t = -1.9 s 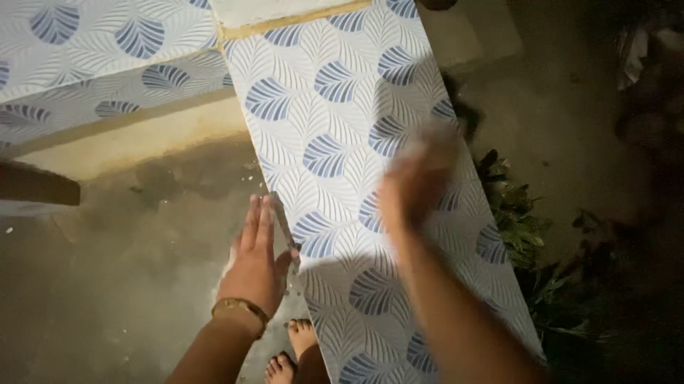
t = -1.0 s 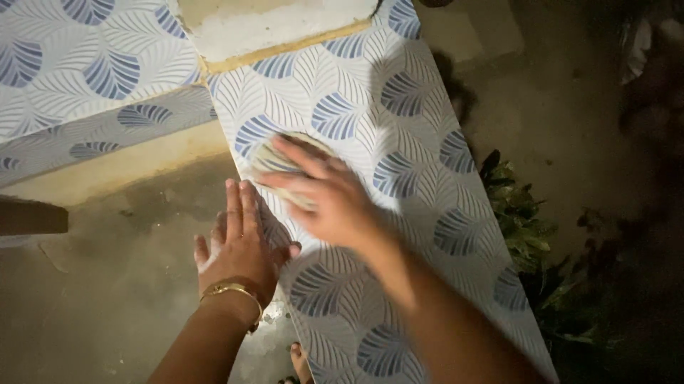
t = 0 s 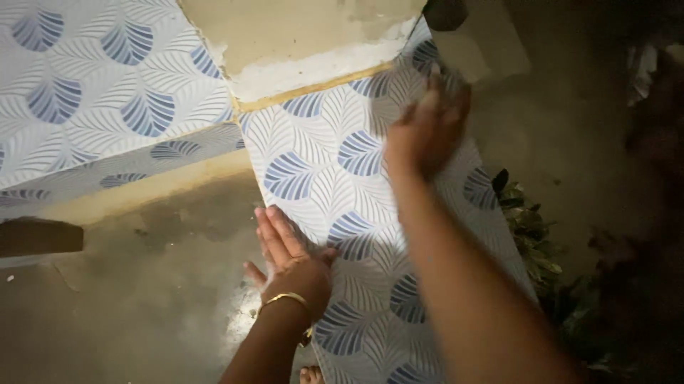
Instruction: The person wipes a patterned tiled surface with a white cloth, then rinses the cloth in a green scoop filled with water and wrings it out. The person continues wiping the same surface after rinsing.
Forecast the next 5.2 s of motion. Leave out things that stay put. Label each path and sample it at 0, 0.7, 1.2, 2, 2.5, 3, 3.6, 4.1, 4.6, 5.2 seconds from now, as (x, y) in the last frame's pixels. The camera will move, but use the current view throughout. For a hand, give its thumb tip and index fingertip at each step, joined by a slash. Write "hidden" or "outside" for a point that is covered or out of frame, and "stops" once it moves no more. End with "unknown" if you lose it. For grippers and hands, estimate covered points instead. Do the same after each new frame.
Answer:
white cloth: (438, 94) (438, 104) (464, 158) (390, 202) (442, 164) (459, 153) (453, 160) (401, 257) (309, 162) (314, 98)
left hand: (332, 249)/(267, 208) (330, 241)/(266, 201) (330, 238)/(267, 195) (330, 243)/(268, 199) (324, 249)/(271, 197) (332, 243)/(267, 195) (323, 243)/(269, 200) (317, 240)/(261, 198) (316, 246)/(280, 199) (320, 231)/(272, 189)
right hand: (406, 105)/(431, 70) (413, 130)/(423, 83) (441, 184)/(454, 150) (391, 216)/(380, 196) (408, 191)/(411, 176) (436, 169)/(439, 149) (432, 181)/(429, 154) (389, 285)/(376, 262) (310, 181)/(296, 165) (281, 124)/(290, 89)

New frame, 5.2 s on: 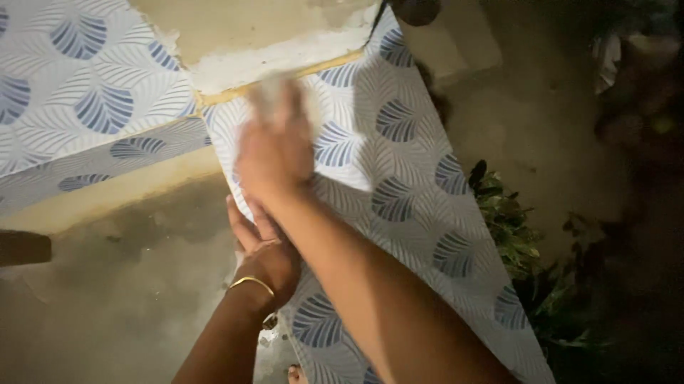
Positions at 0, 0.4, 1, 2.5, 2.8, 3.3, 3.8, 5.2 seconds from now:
white cloth: (280, 98) (376, 64) (232, 137) (408, 254) (407, 286) (506, 330) (494, 359) (476, 297)
left hand: (298, 236)/(243, 196) (290, 244)/(234, 190) (301, 242)/(227, 203) outside/(246, 340) outside/(277, 353) outside/(291, 360) outside/(285, 347) outside/(286, 339)
right hand: (248, 128)/(254, 90) (366, 80)/(354, 52) (245, 170)/(204, 144) (440, 274)/(433, 244) (396, 305)/(400, 268) (474, 331)/(503, 306) (473, 379)/(475, 348) (435, 300)/(459, 275)

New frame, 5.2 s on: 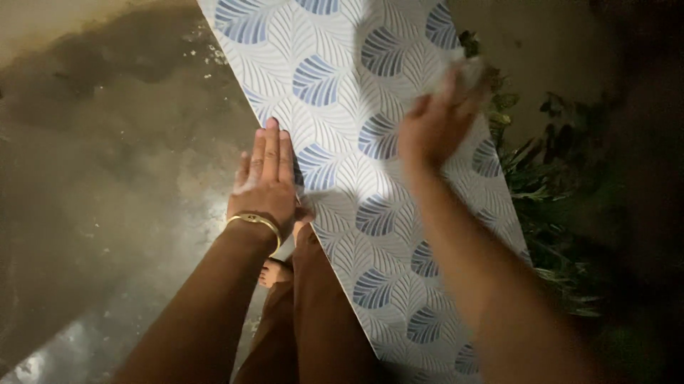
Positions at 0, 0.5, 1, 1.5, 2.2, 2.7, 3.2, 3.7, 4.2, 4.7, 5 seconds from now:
white cloth: (462, 83) (439, 83) (313, 146) (307, 46) (231, 77) (217, 60) (220, 59) (199, 55) (198, 51) outside outside
left hand: (313, 218)/(280, 130) (316, 226)/(277, 137) (290, 228)/(253, 161) (247, 237)/(220, 180) (237, 240)/(216, 183) (232, 221)/(204, 163) (233, 214)/(202, 158) (232, 202)/(203, 146) (216, 161)/(179, 101) (244, 99)/(188, 50) (267, 105)/(209, 34)
right hand: (422, 96)/(448, 63) (417, 115)/(418, 78) (322, 173)/(296, 140) (304, 83)/(287, 36) (230, 112)/(235, 81) (243, 108)/(205, 73) (243, 105)/(203, 67) (219, 86)/(177, 44) (220, 94)/(179, 46) outside outside

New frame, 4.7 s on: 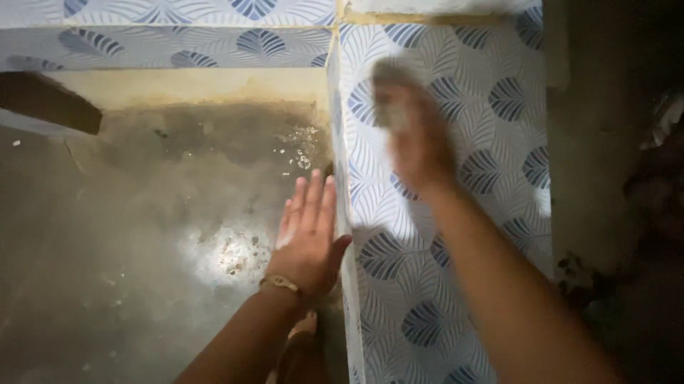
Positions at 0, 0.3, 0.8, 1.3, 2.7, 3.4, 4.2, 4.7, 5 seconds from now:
white cloth: (393, 91) (471, 79) (520, 87) (346, 116) (491, 262) (526, 246) (409, 135) (485, 50) (526, 62)
left hand: (352, 232)/(326, 181) (370, 243)/(346, 171) (370, 261)/(347, 168) (375, 269)/(352, 168) (370, 242)/(348, 172) (371, 224)/(357, 180) (373, 225)/(377, 173) (364, 151)/(357, 96) (377, 146)/(367, 94)
right hand: (397, 124)/(388, 91) (393, 115)/(398, 82) (490, 113)/(506, 86) (347, 142)/(353, 130) (485, 285)/(483, 257) (508, 260)/(518, 232) (388, 164)/(394, 121) (471, 72)/(491, 31) (502, 73)/(534, 36)

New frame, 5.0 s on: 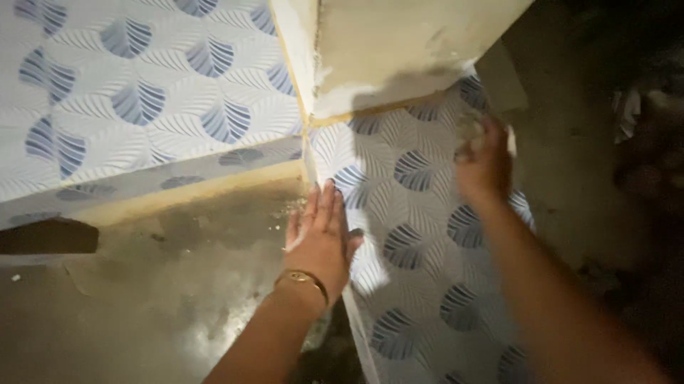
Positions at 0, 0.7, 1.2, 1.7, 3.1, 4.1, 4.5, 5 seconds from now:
white cloth: (479, 133) (496, 165) (450, 209) (431, 232) (391, 170) (466, 134) (472, 138) (482, 177)
right hand: (460, 144)/(480, 112) (483, 176)/(499, 152) (443, 227)/(448, 196) (421, 257)/(432, 221) (382, 185)/(379, 158) (435, 138)/(462, 107) (459, 154)/(458, 122) (469, 190)/(492, 158)

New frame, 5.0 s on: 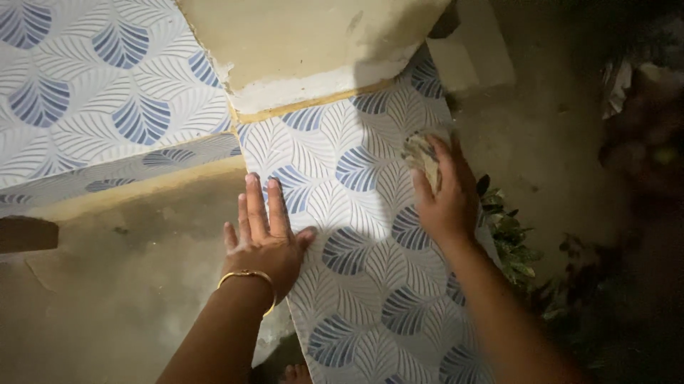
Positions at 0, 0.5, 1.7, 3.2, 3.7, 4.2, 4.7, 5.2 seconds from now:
white cloth: (427, 155) (439, 171) (446, 193) (355, 189) (466, 230) (404, 266) (380, 251) (431, 221)
left hand: (310, 227)/(270, 181) (307, 230)/(265, 182) (302, 222)/(263, 174) stops
right hand: (416, 168)/(436, 134) (427, 184)/(445, 151) (423, 206)/(448, 175) (341, 214)/(350, 177) (451, 242)/(479, 215) (401, 285)/(398, 258) (381, 272)/(396, 241) (420, 238)/(438, 203)

